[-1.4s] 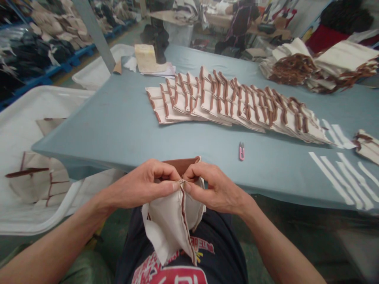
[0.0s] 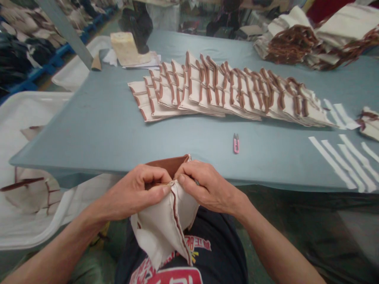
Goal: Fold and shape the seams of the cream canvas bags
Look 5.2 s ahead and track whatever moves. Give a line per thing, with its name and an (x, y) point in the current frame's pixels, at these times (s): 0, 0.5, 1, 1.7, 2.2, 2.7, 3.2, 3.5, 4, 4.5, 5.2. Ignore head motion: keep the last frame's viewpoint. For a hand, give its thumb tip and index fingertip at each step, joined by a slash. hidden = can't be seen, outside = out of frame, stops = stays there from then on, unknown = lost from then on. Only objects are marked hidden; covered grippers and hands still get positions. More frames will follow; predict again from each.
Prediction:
cream canvas bag with brown lining: (166, 213) (166, 214) (161, 216) (157, 219) (157, 219) (158, 219) (156, 222) (155, 225) (153, 231) (151, 223) (154, 225)
left hand: (171, 191)/(164, 201) (176, 190)/(166, 200) (171, 190)/(160, 201) (167, 196)/(155, 203) (165, 196)/(157, 201) (167, 195)/(155, 202) (169, 194)/(157, 202) (169, 194)/(154, 205) (158, 198)/(157, 209) (161, 198)/(155, 199) (156, 197)/(155, 204)
right hand: (177, 177)/(178, 190) (176, 187)/(186, 193) (176, 186)/(181, 195) (172, 188)/(176, 196) (171, 189)/(176, 195) (169, 189)/(172, 195) (173, 184)/(174, 184) (172, 194)/(172, 201) (174, 198)/(176, 209) (163, 195)/(171, 200) (169, 196)/(171, 204)

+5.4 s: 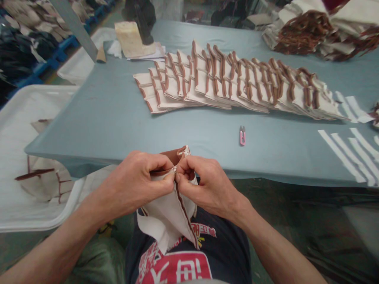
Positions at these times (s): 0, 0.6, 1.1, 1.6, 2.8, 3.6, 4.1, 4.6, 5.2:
cream canvas bag with brown lining: (168, 204) (167, 202) (167, 205) (170, 203) (180, 200) (169, 205) stops
pink thread snips: (242, 136) (242, 136) (242, 136) (242, 136) (241, 134) (191, 184) (193, 184) (193, 183) (191, 181)
left hand: (168, 176)/(166, 185) (177, 178)/(167, 182) (170, 174)/(167, 183) (179, 173)/(168, 183) (188, 173)/(179, 181) (176, 170)/(166, 187) (178, 171)/(168, 187) (177, 170)/(168, 187) (175, 171)/(164, 187)
right hand: (182, 177)/(183, 184) (176, 178)/(182, 182) (177, 177)/(182, 180) (179, 174)/(185, 179) (238, 138)/(238, 146) (190, 192)/(198, 204) (194, 193)/(200, 201) (195, 192)/(201, 201) (193, 189)/(198, 197)

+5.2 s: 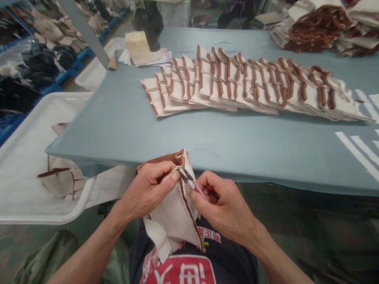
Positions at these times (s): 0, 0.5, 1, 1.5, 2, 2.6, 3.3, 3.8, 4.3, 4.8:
cream canvas bag with brown lining: (171, 209) (172, 210) (180, 207) (184, 204) (177, 211) (174, 213) (176, 221) (174, 218) (169, 216) (171, 208)
pink thread snips: (192, 184) (191, 181) (235, 138) (239, 140) stops
left hand: (177, 173)/(166, 189) (180, 175)/(173, 192) (182, 174)/(181, 186) (187, 174)/(186, 189) (176, 179)/(182, 191) (180, 180)/(179, 198) (185, 195)/(176, 206) (178, 194)/(179, 206) (168, 190)/(170, 199) (170, 178)/(166, 192)
right hand: (194, 191)/(200, 200) (191, 187)/(195, 197) (233, 142)/(236, 147) (196, 178)/(191, 164) (192, 180)/(194, 185) (190, 185)/(198, 192) (178, 203)/(193, 198) (189, 188)/(193, 198) (180, 194)/(191, 198) (185, 186)/(191, 189)

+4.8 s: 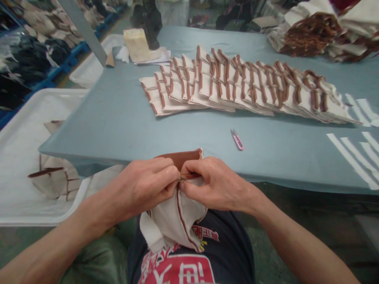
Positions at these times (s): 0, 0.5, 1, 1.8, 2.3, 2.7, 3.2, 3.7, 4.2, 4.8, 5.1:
cream canvas bag with brown lining: (173, 207) (174, 208) (171, 210) (162, 221) (170, 220) (184, 210) (174, 207) (177, 223) (192, 217) (202, 209) (200, 208)
left hand: (172, 177)/(168, 191) (171, 185)/(179, 186) (169, 187)/(166, 196) (168, 202)/(164, 207) (180, 193)/(153, 208) (179, 191)/(159, 211) (167, 182)/(142, 201) (163, 210)/(172, 182) (190, 180)/(186, 192) (195, 172)/(188, 186) (193, 170)/(186, 183)
right hand: (186, 185)/(192, 188) (182, 183)/(188, 188) (186, 190)/(185, 196) (174, 199)/(187, 208) (184, 195)/(189, 205) (193, 194)/(195, 199) (194, 182)/(201, 177) (175, 216)/(203, 202) (187, 195)/(203, 186) (198, 178)/(207, 181) (199, 176)/(205, 181)

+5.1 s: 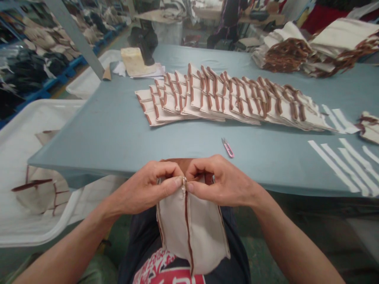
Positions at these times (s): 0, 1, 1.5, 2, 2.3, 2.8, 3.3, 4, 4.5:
cream canvas bag with brown lining: (189, 217) (185, 222) (183, 222) (186, 220) (187, 219) (187, 218) (191, 216) (189, 213) (187, 214)
left hand: (182, 180)/(176, 193) (179, 188)/(176, 196) (183, 185)/(173, 198) (179, 190)/(179, 196) (178, 186)/(177, 197) (183, 191)/(180, 198) (180, 191)/(185, 202) (183, 183)/(182, 191) (182, 182)/(182, 193)
right hand: (188, 186)/(193, 190) (182, 189)/(190, 195) (184, 195)/(189, 196) (186, 186)/(189, 189) (188, 186)/(191, 191) (189, 189)/(194, 191) (195, 187)/(193, 193) (191, 183)/(192, 190) (189, 184)/(191, 187)

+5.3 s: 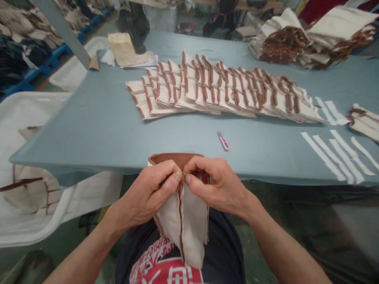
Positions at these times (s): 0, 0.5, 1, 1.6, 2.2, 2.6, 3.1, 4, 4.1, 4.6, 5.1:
cream canvas bag with brown lining: (181, 209) (178, 210) (174, 213) (167, 217) (164, 215) (168, 216) (172, 216) (175, 218) stops
left hand: (178, 174)/(170, 193) (170, 177)/(167, 188) (162, 178)/(153, 189) (163, 175)/(153, 189) (164, 171)/(157, 192) (174, 176)/(165, 193) (163, 180)/(164, 192) (159, 180)/(168, 184) (161, 180)/(164, 191) (154, 183)/(169, 188) (164, 182)/(160, 195)
right hand: (189, 177)/(189, 185) (181, 181)/(183, 185) (172, 182)/(175, 180) (161, 182)/(172, 184) (159, 191)/(179, 189) (167, 194)/(184, 191) (172, 185)/(180, 184) (177, 185)/(186, 186) (177, 187)/(185, 187) (175, 186)/(176, 188) (184, 189)/(181, 195)

